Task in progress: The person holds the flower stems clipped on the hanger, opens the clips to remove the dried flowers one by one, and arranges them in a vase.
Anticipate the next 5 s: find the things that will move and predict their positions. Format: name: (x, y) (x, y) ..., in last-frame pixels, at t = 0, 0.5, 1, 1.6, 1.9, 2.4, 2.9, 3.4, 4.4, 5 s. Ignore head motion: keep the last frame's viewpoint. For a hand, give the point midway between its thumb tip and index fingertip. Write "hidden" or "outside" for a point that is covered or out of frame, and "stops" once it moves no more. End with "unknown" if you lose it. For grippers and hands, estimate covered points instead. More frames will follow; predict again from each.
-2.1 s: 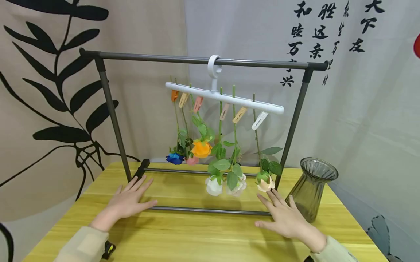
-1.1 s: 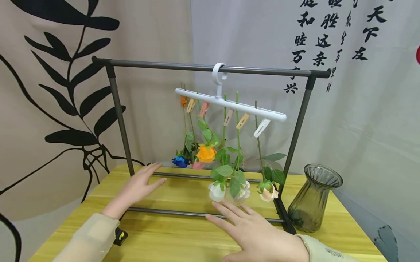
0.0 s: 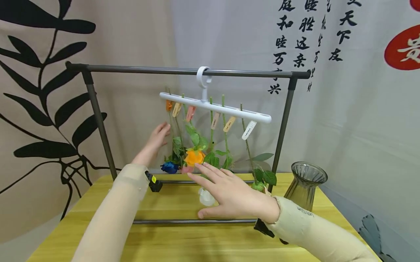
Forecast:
blue rose: (170, 167) (170, 167) (170, 167) (149, 191) (146, 195) (137, 200) (137, 201) (130, 200) (105, 221) (139, 249)
orange clip: (169, 106) (169, 106) (169, 106) (169, 106) (169, 106) (134, 121) (130, 126) (131, 125) (135, 122) (135, 122)
left hand: (164, 123) (166, 120) (161, 129) (150, 134) (147, 137) (146, 142) (145, 144) (136, 143) (133, 154) (154, 163)
right hand: (188, 194) (189, 167) (183, 155) (159, 133) (146, 126) (140, 116) (136, 115) (138, 114) (146, 159) (154, 182)

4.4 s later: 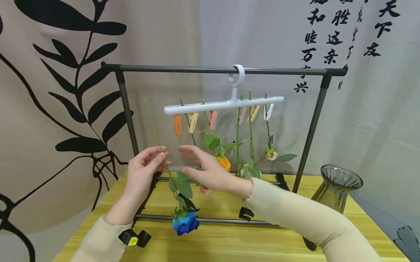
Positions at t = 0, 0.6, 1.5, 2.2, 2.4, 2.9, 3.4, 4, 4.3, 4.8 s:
blue rose: (186, 222) (201, 250) (219, 254) (246, 227) (250, 204) (321, 75) (373, 65) (343, 103) (337, 118) (330, 133)
left hand: (162, 151) (184, 161) (189, 153) (187, 127) stops
right hand: (175, 157) (184, 179) (204, 190) (247, 157) (254, 150) (284, 125) (326, 122) (329, 155) (327, 167) (326, 175)

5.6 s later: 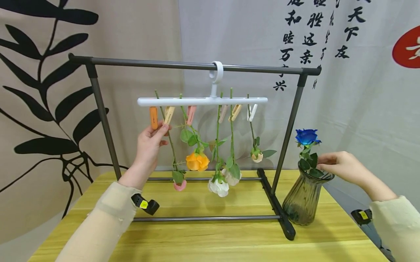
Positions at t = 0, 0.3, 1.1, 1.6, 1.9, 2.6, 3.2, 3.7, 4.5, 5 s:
pink rose: (180, 185) (180, 185) (181, 187) (174, 186) (177, 187) (173, 206) (168, 223) (170, 224) (198, 239) (203, 251)
left hand: (164, 124) (164, 124) (163, 126) (161, 126) (163, 128) (167, 152) (166, 166) (163, 164) (175, 150) (186, 148)
right hand: (311, 163) (312, 150) (193, 134) (168, 111) (163, 108) (161, 110) (162, 108) (162, 109) (179, 161) (191, 175)

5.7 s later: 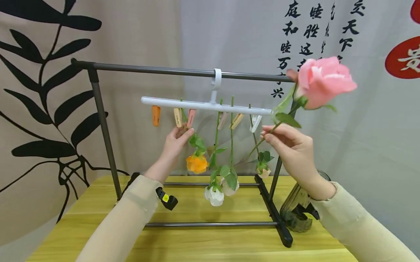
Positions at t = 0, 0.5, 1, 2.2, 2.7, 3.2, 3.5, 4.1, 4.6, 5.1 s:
pink rose: (324, 82) (354, 57) (344, 88) (320, 145) stops
orange rose: (197, 164) (197, 164) (197, 164) (197, 164) (197, 164) (196, 169) (199, 170) (201, 169) (196, 192) (188, 211)
left hand: (187, 126) (185, 125) (186, 127) (186, 127) (183, 127) (184, 128) (185, 129) (191, 132) (195, 157) (190, 171)
right hand: (261, 134) (310, 122) (317, 138) (316, 164) (292, 122) (205, 123) (192, 116) (185, 113) (186, 112) (190, 124)

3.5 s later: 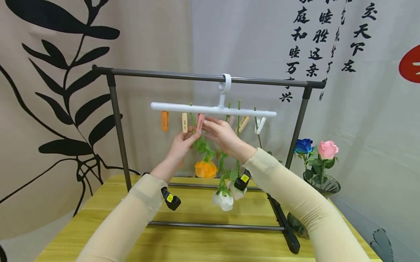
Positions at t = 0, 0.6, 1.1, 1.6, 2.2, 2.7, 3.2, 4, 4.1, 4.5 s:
orange rose: (205, 169) (208, 168) (202, 189) (194, 208) (185, 228) (184, 223) (251, 150) (362, 127) (360, 129) (350, 143)
left hand: (194, 130) (200, 134) (203, 158) (198, 171) (204, 186) (204, 176) (215, 127) (220, 125) stops
right hand: (201, 119) (195, 115) (196, 115) (199, 126) (196, 175) (215, 176) (283, 145) (332, 164) (331, 168) (330, 175)

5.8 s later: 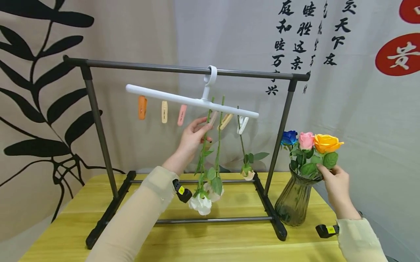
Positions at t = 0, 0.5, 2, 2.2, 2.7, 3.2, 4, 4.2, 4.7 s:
white rose: (200, 205) (200, 205) (208, 205) (210, 205) (208, 206) (207, 206) (201, 214) stops
left hand: (205, 121) (203, 124) (206, 138) (206, 138) (204, 138) (205, 138) (202, 148) stops
right hand: (314, 162) (317, 151) (209, 114) (208, 114) (206, 112) (207, 111) (211, 109) stops

